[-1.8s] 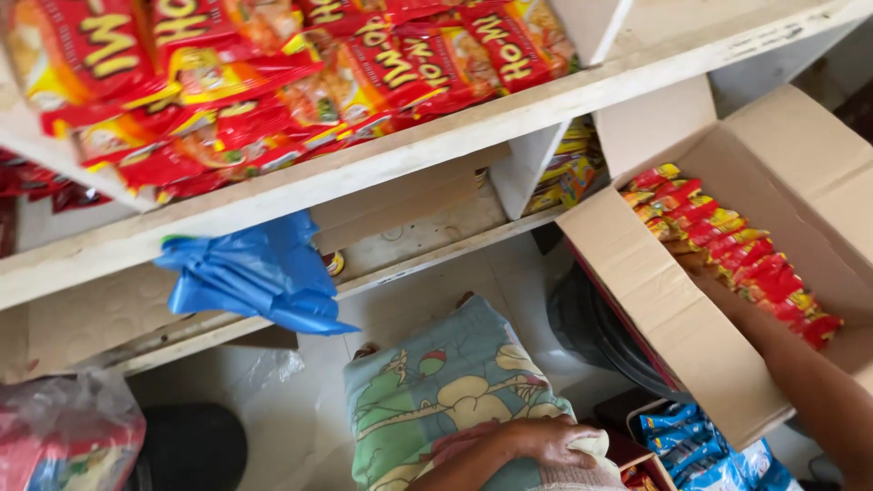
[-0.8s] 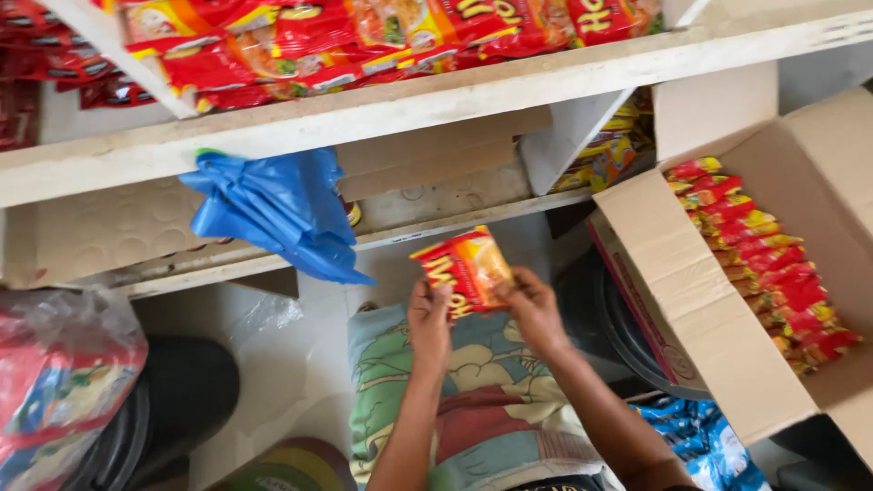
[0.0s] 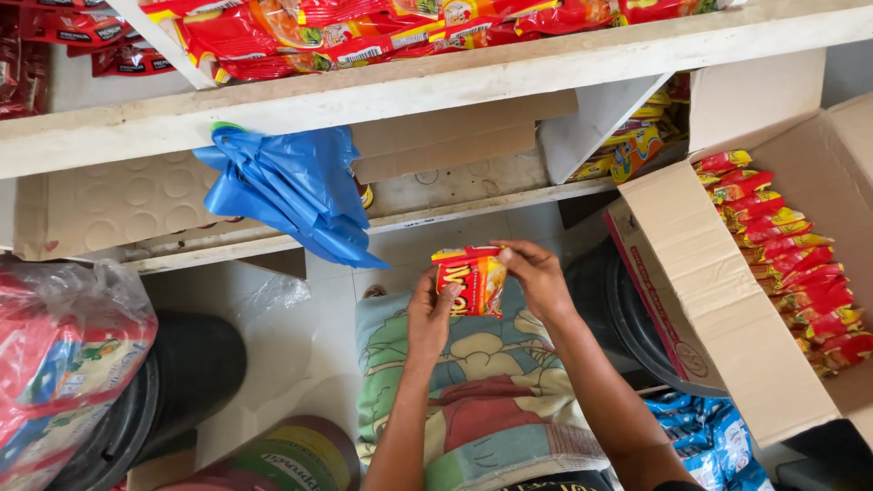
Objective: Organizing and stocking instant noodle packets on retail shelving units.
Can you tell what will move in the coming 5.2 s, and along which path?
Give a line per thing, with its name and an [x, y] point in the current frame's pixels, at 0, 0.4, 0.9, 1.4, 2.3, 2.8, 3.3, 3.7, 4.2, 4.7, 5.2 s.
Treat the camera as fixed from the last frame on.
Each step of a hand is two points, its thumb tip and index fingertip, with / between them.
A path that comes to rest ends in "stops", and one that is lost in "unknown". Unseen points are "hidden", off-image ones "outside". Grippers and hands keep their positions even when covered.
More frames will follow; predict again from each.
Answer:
red Ho-Mi instant noodle packet: [468, 281] [465, 288] [471, 295] [487, 314] [451, 256] [464, 291] [474, 299] [473, 300] [483, 306] [470, 303] [474, 295]
left hand: [453, 285]/[451, 269] [448, 291]/[445, 276] [453, 298]/[452, 281] [476, 308]/[471, 291] [446, 280]/[441, 266] [458, 303]/[451, 280] [468, 313]/[461, 293] [468, 315]/[462, 294] [481, 317]/[473, 297] [421, 285]/[432, 289] [429, 285]/[431, 286]
right hand: [502, 254]/[495, 245] [508, 263]/[499, 247] [514, 263]/[513, 248] [487, 273]/[492, 268] [517, 264]/[502, 249] [501, 282]/[497, 266] [516, 269]/[514, 276] [520, 267]/[520, 269] [523, 266]/[522, 271] [503, 260]/[507, 266] [514, 261]/[514, 265]

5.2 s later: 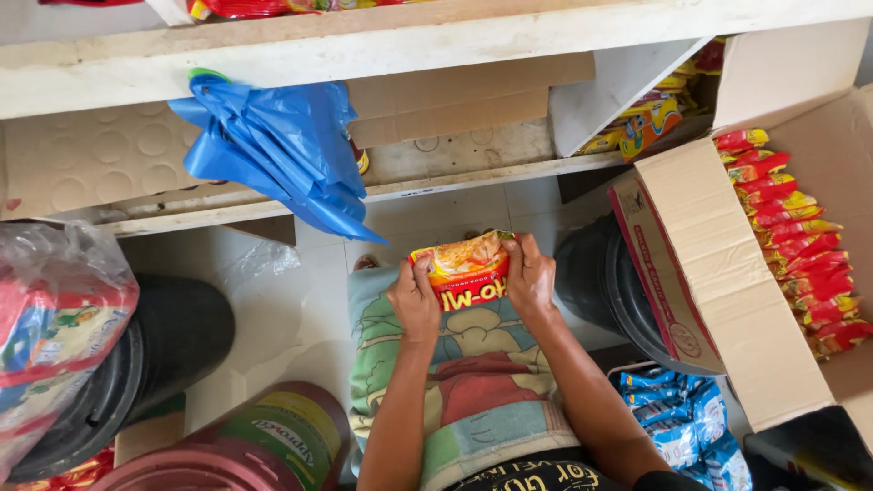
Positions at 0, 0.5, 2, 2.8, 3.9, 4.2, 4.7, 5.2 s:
red Ho-Mi instant noodle packet: [467, 271] [478, 306] [453, 270] [455, 281] [469, 271] [466, 271] [467, 259] [460, 251]
left hand: [421, 259]/[423, 260] [465, 303]/[465, 281] [408, 263]/[410, 250] [405, 260]/[408, 262] [421, 256]/[422, 265] [415, 252]/[425, 261] [422, 246]/[427, 254] [408, 235]/[411, 242]
right hand: [510, 239]/[511, 243] [486, 251]/[486, 244] [492, 249]/[482, 243] [495, 249]/[496, 258] [512, 242]/[506, 250] [514, 241]/[506, 250] [519, 229]/[507, 239] [517, 226]/[509, 231]

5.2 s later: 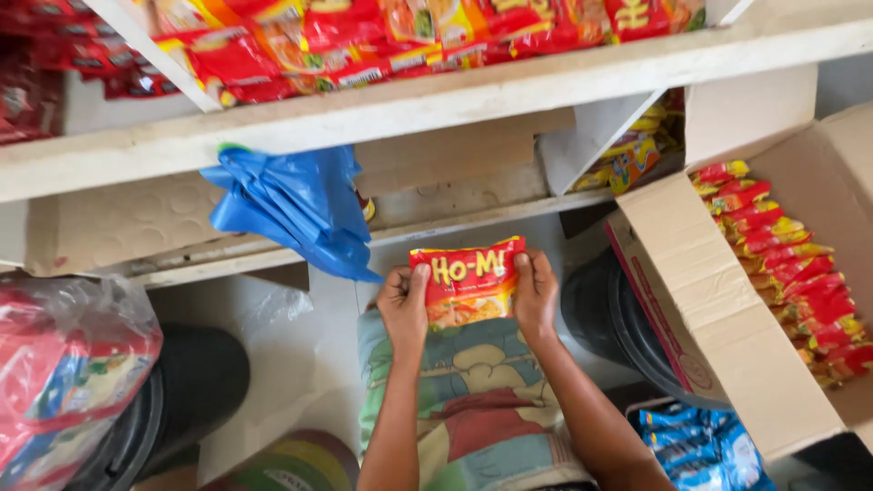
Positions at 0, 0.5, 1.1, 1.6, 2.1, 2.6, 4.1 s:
red Ho-Mi instant noodle packet: [468, 284] [465, 256] [476, 298] [485, 328] [481, 313] [488, 321] [457, 269]
left hand: [418, 272]/[421, 278] [452, 276]/[429, 253] [469, 306]/[436, 257] [480, 328]/[461, 274] [473, 317]/[461, 285] [481, 322]/[473, 292] [445, 281]/[417, 261]
right hand: [520, 256]/[513, 261] [530, 272]/[525, 270] [511, 254]/[515, 241] [471, 284]/[483, 282] [512, 278]/[515, 274] [488, 291]/[491, 271] [517, 276]/[511, 271]

